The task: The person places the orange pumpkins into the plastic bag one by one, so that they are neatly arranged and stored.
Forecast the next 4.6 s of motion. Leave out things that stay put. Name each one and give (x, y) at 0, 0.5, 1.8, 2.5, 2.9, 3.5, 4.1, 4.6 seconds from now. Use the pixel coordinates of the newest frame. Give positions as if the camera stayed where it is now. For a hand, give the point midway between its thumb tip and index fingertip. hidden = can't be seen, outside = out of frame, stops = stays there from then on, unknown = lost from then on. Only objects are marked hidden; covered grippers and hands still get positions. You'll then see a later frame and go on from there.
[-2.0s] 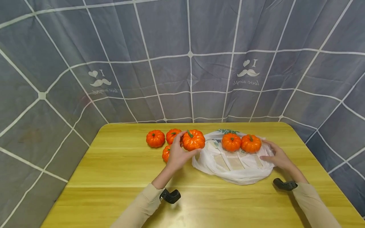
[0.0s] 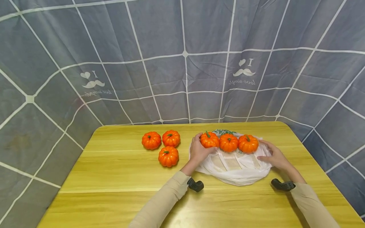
left hand: (207, 141) (208, 142) (207, 142) (204, 140) (189, 140) (163, 152) (159, 154) (165, 153)

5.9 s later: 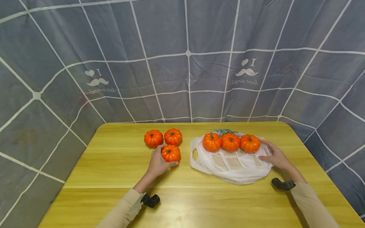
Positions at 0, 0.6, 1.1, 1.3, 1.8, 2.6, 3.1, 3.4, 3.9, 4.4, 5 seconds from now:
small orange pumpkin: (171, 153) (170, 154) (179, 151) (186, 149) (206, 149) (230, 149) (242, 152) (247, 155) (250, 157) (252, 160) (253, 161)
left hand: (170, 154) (170, 154) (179, 151) (186, 150) (206, 148) (228, 149) (241, 152) (246, 155) (250, 159) stops

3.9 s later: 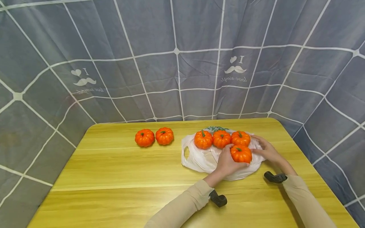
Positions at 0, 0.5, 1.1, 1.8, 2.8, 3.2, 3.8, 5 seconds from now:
left hand: (240, 155) (241, 156) (239, 157) (234, 156) (199, 150) (179, 150) (152, 147) (141, 136)

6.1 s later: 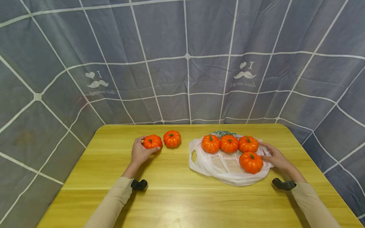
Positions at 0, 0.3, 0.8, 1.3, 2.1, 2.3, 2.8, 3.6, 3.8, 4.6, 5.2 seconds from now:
small orange pumpkin: (152, 142) (152, 143) (152, 143) (151, 144) (168, 142) (177, 139) (202, 142) (225, 154) (228, 156) (230, 161) (229, 162)
left hand: (151, 143) (150, 143) (150, 143) (150, 144) (168, 142) (177, 139) (202, 142) (225, 154) (228, 156) (228, 161) (226, 162)

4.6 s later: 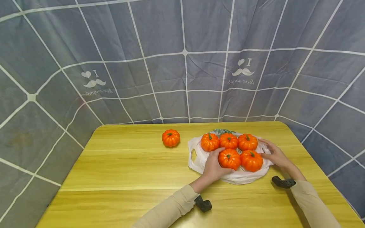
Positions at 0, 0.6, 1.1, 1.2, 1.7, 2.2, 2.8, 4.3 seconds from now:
left hand: (228, 160) (226, 160) (227, 160) (226, 159) (217, 154) (188, 146) (163, 141) (168, 139)

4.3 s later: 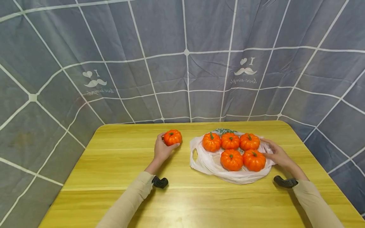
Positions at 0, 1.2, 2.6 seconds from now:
small orange pumpkin: (173, 137) (200, 146) (210, 159)
left hand: (170, 138) (198, 148) (208, 160)

